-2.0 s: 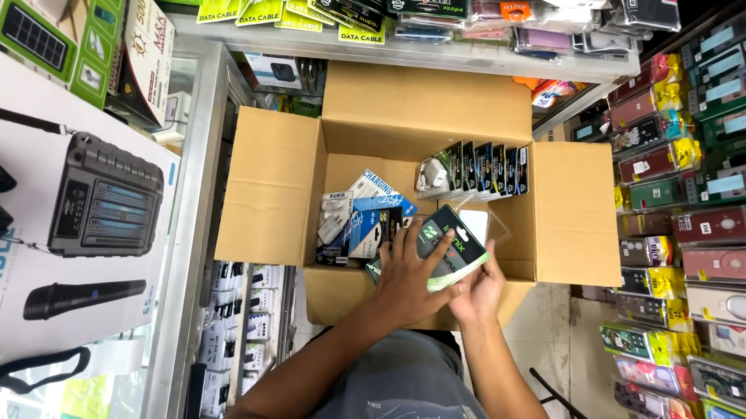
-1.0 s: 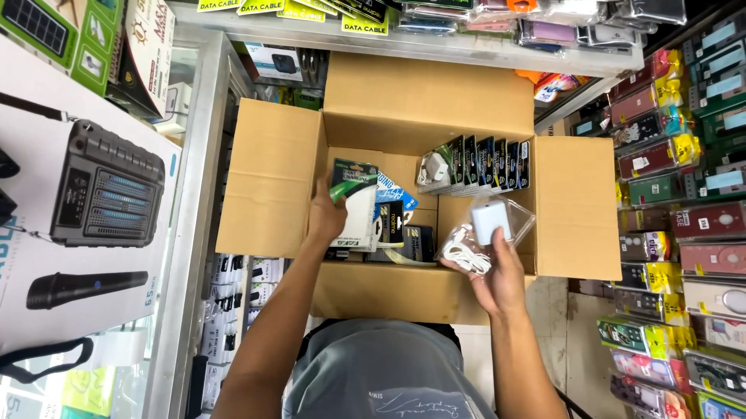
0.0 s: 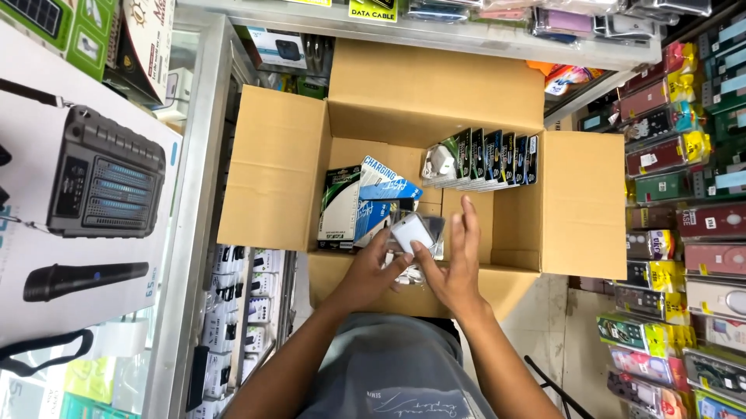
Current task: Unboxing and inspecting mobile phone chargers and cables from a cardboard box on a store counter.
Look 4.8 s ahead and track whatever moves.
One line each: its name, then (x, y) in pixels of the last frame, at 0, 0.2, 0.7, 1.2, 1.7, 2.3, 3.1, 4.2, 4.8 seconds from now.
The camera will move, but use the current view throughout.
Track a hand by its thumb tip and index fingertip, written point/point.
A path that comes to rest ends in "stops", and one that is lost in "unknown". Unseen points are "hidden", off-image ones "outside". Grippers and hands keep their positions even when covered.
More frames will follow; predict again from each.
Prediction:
white charger adapter: (411, 234) (410, 236) (450, 238) (464, 234) (455, 238) (437, 231) (454, 244) (434, 260) (471, 263)
coiled white USB cable: (407, 272) (404, 274) (399, 257) (374, 251) (369, 252) (398, 261) (394, 258) (399, 255) (431, 240)
clear plastic blister tray: (415, 248) (412, 246) (397, 235) (376, 230) (374, 232) (402, 231) (395, 234) (408, 233) (367, 220)
left hand: (411, 257)/(409, 228) (413, 262)/(409, 230) (401, 254)/(386, 215) (379, 247)/(363, 211) (376, 246)/(348, 206) (418, 254)/(409, 235) (380, 239)/(381, 211) (402, 270)/(398, 216) (357, 246)/(354, 204)
right hand: (417, 244)/(445, 212) (409, 247)/(410, 223) (456, 236)/(468, 226) (455, 243)/(475, 208) (463, 243)/(461, 214) (437, 230)/(446, 207) (468, 232)/(465, 222) (416, 256)/(418, 251) (452, 247)/(451, 245)

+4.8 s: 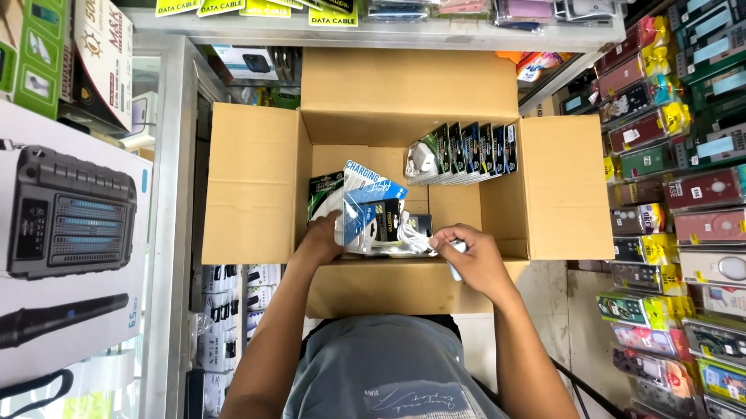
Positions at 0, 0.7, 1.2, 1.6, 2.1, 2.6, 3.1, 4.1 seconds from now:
white charger adapter: (456, 256) (433, 257) (436, 270) (429, 272) (421, 265) (444, 269) (464, 235) (460, 250)
coiled white USB cable: (414, 237) (388, 238) (391, 260) (373, 236) (384, 234) (401, 238) (402, 243) (383, 252)
clear plastic blister tray: (353, 222) (324, 218) stops
left hand: (345, 249)/(338, 207) (395, 250)/(395, 223) (394, 264)/(406, 245) (368, 235)/(378, 227) (365, 236)/(384, 224) (398, 248)/(406, 233) (409, 251)/(407, 232) (380, 262)/(379, 244)
right hand: (436, 243)/(434, 241) (412, 251)/(416, 241) (404, 264)/(405, 245) (402, 259)/(401, 245) (393, 260)/(396, 246) (444, 237)/(432, 235) (462, 236)/(478, 191) (456, 243)/(453, 241)

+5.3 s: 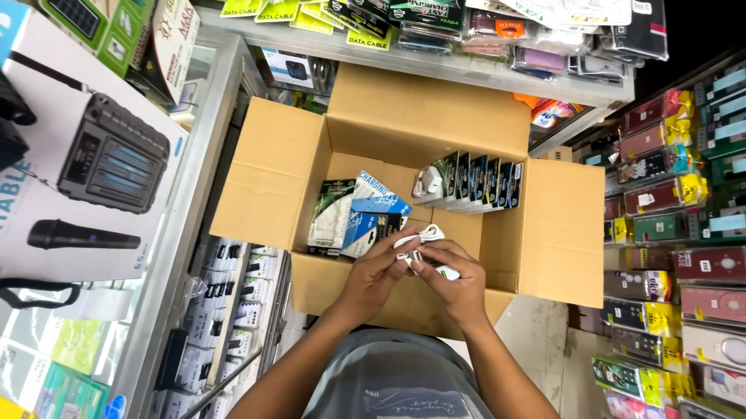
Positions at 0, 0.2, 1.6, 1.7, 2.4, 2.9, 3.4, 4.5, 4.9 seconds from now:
white charger adapter: (448, 272) (450, 275) (451, 262) (450, 262) (445, 263) (429, 263) (433, 269) (430, 269) (428, 271)
coiled white USB cable: (418, 240) (417, 243) (402, 245) (401, 246) (368, 248) (381, 265) (390, 261) (408, 281) (403, 283)
left hand: (403, 263)/(417, 243) (408, 266)/(417, 247) (394, 257)/(403, 247) (396, 259)/(404, 248) (371, 258)/(382, 249) (386, 271)/(386, 256) (386, 272)/(397, 259) (413, 279)/(405, 275) (411, 276)/(401, 271)
right hand: (418, 266)/(418, 250) (419, 269)/(421, 253) (458, 272)/(457, 242) (455, 274)/(456, 246) (461, 255)/(447, 234) (421, 277)/(427, 253) (425, 280)/(425, 260) (424, 280)/(429, 261) (432, 278)/(424, 260)

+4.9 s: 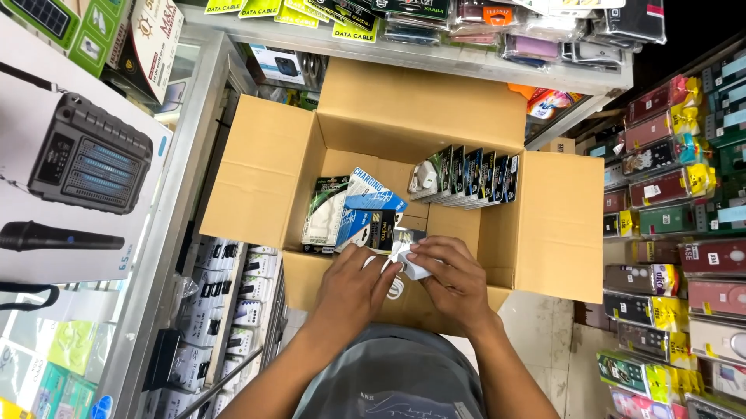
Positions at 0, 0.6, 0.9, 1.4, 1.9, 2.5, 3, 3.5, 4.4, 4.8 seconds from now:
white charger adapter: (415, 265) (414, 267) (420, 254) (400, 253) (421, 277) (498, 233) (419, 262) (414, 267) (407, 271) (415, 268)
coiled white USB cable: (389, 277) (393, 276) (389, 258) (368, 258) (387, 281) (340, 251) (371, 250) (376, 265) (359, 261) (331, 237)
clear plastic blister tray: (325, 214) (325, 214) (325, 214) (325, 214) (325, 214) (325, 214) (325, 214) (325, 214) (325, 214) (346, 218)
left hand: (396, 271)/(387, 265) (395, 266)/(388, 264) (386, 251)/(388, 256) (360, 241)/(378, 250) (394, 267)/(395, 270) (340, 247)/(345, 248) (366, 255)/(374, 234) (359, 266)/(368, 252) (344, 257)/(355, 255) (339, 219)/(337, 222)
right hand: (420, 272)/(410, 254) (424, 275)/(407, 255) (416, 277)/(438, 218) (462, 258)/(452, 215) (405, 295)/(401, 261) (500, 230)/(492, 215) (403, 267)/(406, 245) (393, 272)/(394, 257) (409, 261)/(394, 255) (415, 256)/(402, 251)

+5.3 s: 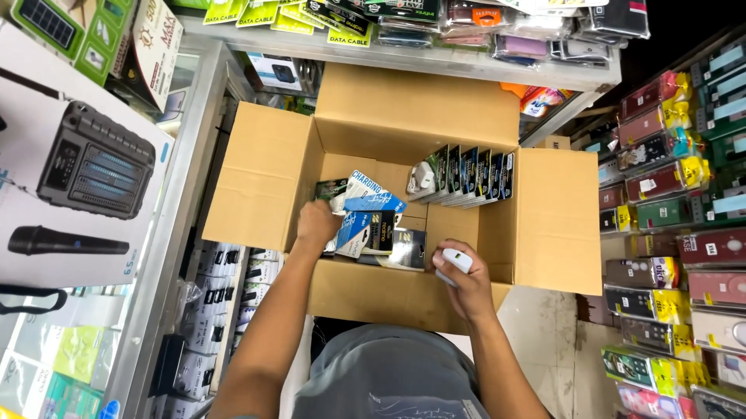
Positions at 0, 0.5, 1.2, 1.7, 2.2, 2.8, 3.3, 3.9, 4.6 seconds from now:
white charger adapter: (453, 265) (446, 229) (450, 237) (405, 244) (401, 255) (408, 235) (418, 228) (421, 230) (404, 217)
coiled white USB cable: (338, 207) (409, 262) (358, 308) (371, 308) (359, 310) (382, 273) (398, 268) (399, 264) (392, 254)
clear plastic blister tray: (367, 227) (395, 230) (397, 249) (403, 262) (401, 273) (402, 240) (417, 230) (419, 234) (405, 230)
left hand: (341, 219)/(328, 212) (413, 263)/(407, 250) (387, 259)/(387, 250) (379, 255)/(393, 252) (377, 257)/(389, 254) (368, 245)/(365, 220) (394, 256)/(393, 239) (388, 260)/(374, 229) (382, 249)/(392, 237)
right hand: (443, 257)/(439, 249) (423, 227)/(432, 217) (457, 220)/(439, 214) (388, 259)/(408, 224) (414, 257)/(416, 225) (413, 240)/(423, 214) (423, 234)/(434, 210) (429, 235)/(437, 212) (414, 257)/(423, 208)

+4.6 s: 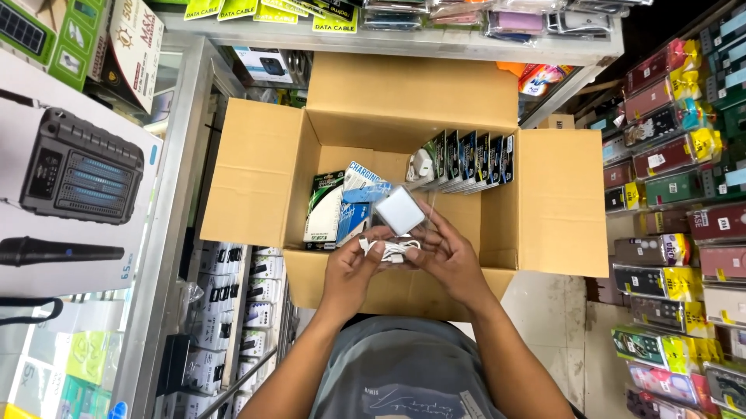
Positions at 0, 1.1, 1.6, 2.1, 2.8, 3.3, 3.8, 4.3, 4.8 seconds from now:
white charger adapter: (400, 211) (403, 209) (407, 211) (398, 214) (410, 246) (420, 252) (460, 221) (488, 231) (462, 218)
coiled white USB cable: (389, 249) (390, 246) (393, 246) (388, 251) (405, 283) (408, 298) (445, 257) (479, 268) (458, 254)
clear plastic blister tray: (399, 226) (401, 225) (404, 226) (397, 228) (408, 259) (423, 265) (455, 239) (486, 250) (460, 233)
green, black and white backing card: (325, 207) (325, 207) (325, 207) (325, 207) (325, 207) (325, 207) (325, 207) (329, 199) (397, 254)
left hand: (379, 244)/(389, 231) (390, 256)/(361, 223) (375, 248)/(370, 243) (372, 244)/(373, 233) (391, 273)/(398, 258) (391, 272)/(406, 264) (365, 242)/(363, 230) (344, 215)/(341, 208) (382, 259)/(384, 247)
right hand: (412, 251)/(419, 201) (412, 244)/(423, 201) (415, 245)/(430, 203) (410, 250)/(423, 207) (418, 265)/(424, 239) (451, 266)/(415, 215) (499, 234)/(449, 194) (530, 237)/(474, 209) (497, 219)/(449, 200)

